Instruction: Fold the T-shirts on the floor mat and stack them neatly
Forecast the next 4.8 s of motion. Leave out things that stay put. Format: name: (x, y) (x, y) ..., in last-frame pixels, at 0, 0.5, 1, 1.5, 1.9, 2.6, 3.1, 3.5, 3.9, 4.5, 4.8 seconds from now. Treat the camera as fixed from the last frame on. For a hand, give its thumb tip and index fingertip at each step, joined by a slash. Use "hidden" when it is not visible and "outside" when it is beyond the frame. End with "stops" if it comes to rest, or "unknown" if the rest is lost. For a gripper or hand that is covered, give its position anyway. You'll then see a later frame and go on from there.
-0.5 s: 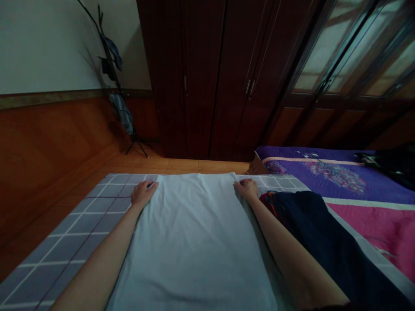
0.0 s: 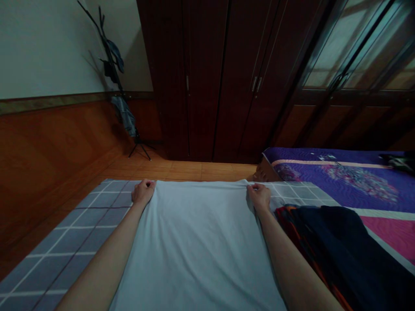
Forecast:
light gray T-shirt: (200, 244) (202, 242) (199, 258) (199, 258) (199, 258) (199, 258) (199, 258) (199, 258) (199, 258) (179, 282) (180, 286)
left hand: (154, 182)/(152, 184) (153, 182)/(152, 183) (184, 192)/(187, 186) (178, 195)/(176, 183) (162, 229)/(162, 208) outside/(173, 285) outside/(174, 310) unknown

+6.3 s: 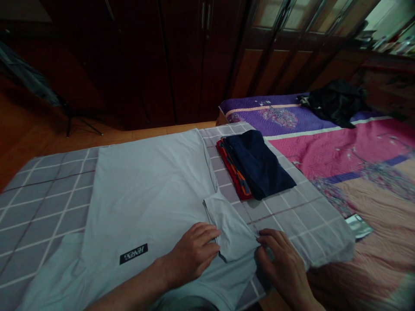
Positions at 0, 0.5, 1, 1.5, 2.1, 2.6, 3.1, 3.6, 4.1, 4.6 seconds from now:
light gray T-shirt: (154, 213) (151, 218) (151, 218) (151, 218) (158, 212) (159, 220) (153, 223) (163, 214) (169, 210) (169, 211)
left hand: (213, 251)/(220, 250) (213, 250)/(222, 240) (205, 239)/(212, 233) (45, 266)/(43, 256) (26, 297)/(27, 288) (22, 300)/(33, 298) (68, 279)/(73, 270) (126, 275)/(136, 250) (89, 233)/(92, 231) (118, 247)/(107, 221)
right hand: (262, 243)/(258, 242) (226, 234)/(219, 217) (211, 213)/(206, 196) (175, 250)/(159, 229) (172, 254)/(156, 237) outside outside (186, 252)/(170, 240) (188, 227)/(181, 219) (188, 228)/(180, 220)

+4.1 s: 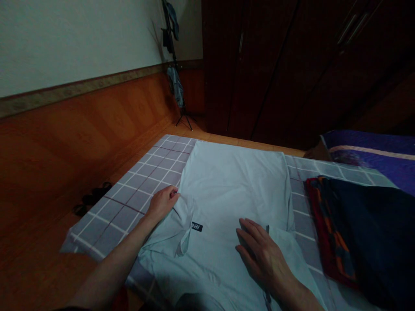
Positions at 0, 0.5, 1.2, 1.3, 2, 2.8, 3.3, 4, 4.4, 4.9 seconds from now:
light gray T-shirt: (228, 216) (229, 217) (224, 221) (223, 222) (221, 222) (219, 240) (222, 233) (227, 202) (226, 199) (224, 196)
left hand: (177, 193)/(177, 193) (186, 214)/(188, 192) (180, 245)/(185, 247) (178, 251)/(184, 254) (154, 261)/(165, 267) unknown
right hand: (240, 245)/(236, 232) (241, 246)/(236, 233) (283, 301)/(277, 304) (274, 302)/(266, 299) outside outside outside (273, 175)/(274, 178) (273, 172)/(276, 177) (301, 210)/(303, 211)

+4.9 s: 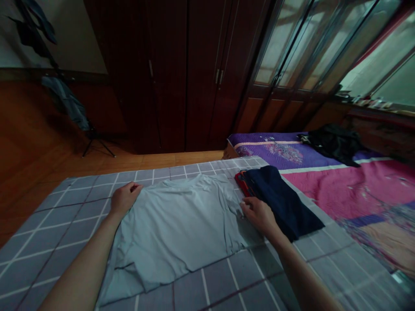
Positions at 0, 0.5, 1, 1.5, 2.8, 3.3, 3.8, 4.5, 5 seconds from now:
light gray T-shirt: (183, 225) (180, 227) (180, 224) (179, 223) (181, 224) (185, 225) (189, 222) (196, 223) (198, 221)
left hand: (141, 186)/(139, 188) (141, 186)/(139, 189) (141, 186)/(139, 189) (140, 186)/(139, 189) (140, 185)/(138, 189) (158, 187)/(157, 186) (219, 277)/(222, 279) (107, 276)/(109, 281) (107, 291)/(98, 299)
right hand: (241, 202)/(242, 201) (238, 197)/(242, 205) (229, 182)/(233, 180) (226, 179)/(230, 175) (265, 236)/(259, 235) (265, 230)/(263, 237) (266, 230)/(267, 234) (188, 250)/(183, 233) (156, 265)/(151, 248)

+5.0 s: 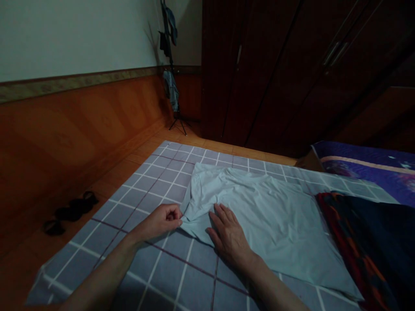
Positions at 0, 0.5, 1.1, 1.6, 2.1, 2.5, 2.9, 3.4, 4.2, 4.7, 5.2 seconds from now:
light gray T-shirt: (259, 218) (262, 217) (258, 214) (259, 215) (260, 213) (260, 213) (258, 212) (260, 213) (254, 214) (245, 213) (245, 213)
left hand: (182, 222)/(177, 223) (186, 220)/(183, 219) (178, 220)/(177, 216) (180, 218)/(178, 215) (181, 214)/(188, 209) (183, 210)/(185, 209) (183, 216)/(187, 204) (182, 215)/(187, 205) (175, 232)/(180, 229) (174, 229)/(174, 231) (240, 201)/(243, 190)
right hand: (211, 229)/(209, 214) (203, 182)/(201, 176) (200, 164)/(202, 166) (198, 167)/(200, 169) (205, 161)/(206, 162) (211, 158)/(211, 163) (198, 162)/(199, 161) (203, 162)/(205, 161) (201, 207)/(197, 198) (251, 279)/(247, 243) (243, 301)/(237, 251)

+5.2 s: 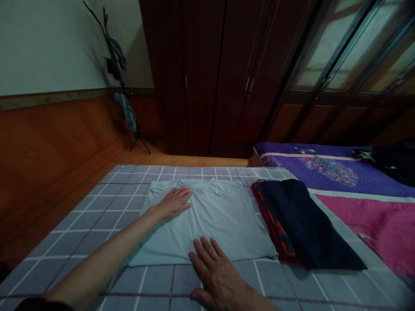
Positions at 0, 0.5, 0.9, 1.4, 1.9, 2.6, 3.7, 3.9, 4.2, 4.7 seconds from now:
left hand: (193, 207)/(196, 196) (206, 195)/(206, 184) (229, 197)/(228, 185) (200, 188)/(198, 177) (188, 184)/(186, 172) (200, 224)/(202, 203) (141, 222)/(142, 211) (135, 221)/(137, 213) (132, 219)/(133, 213) (127, 218)/(129, 211)
right hand: (195, 302)/(189, 255) (195, 300)/(190, 256) (196, 284)/(191, 256) (205, 277)/(202, 238) (204, 283)/(201, 241) (208, 252)/(209, 224) (260, 231)/(264, 240) (258, 231)/(263, 237) (258, 227)/(260, 231) (238, 210)/(242, 209)

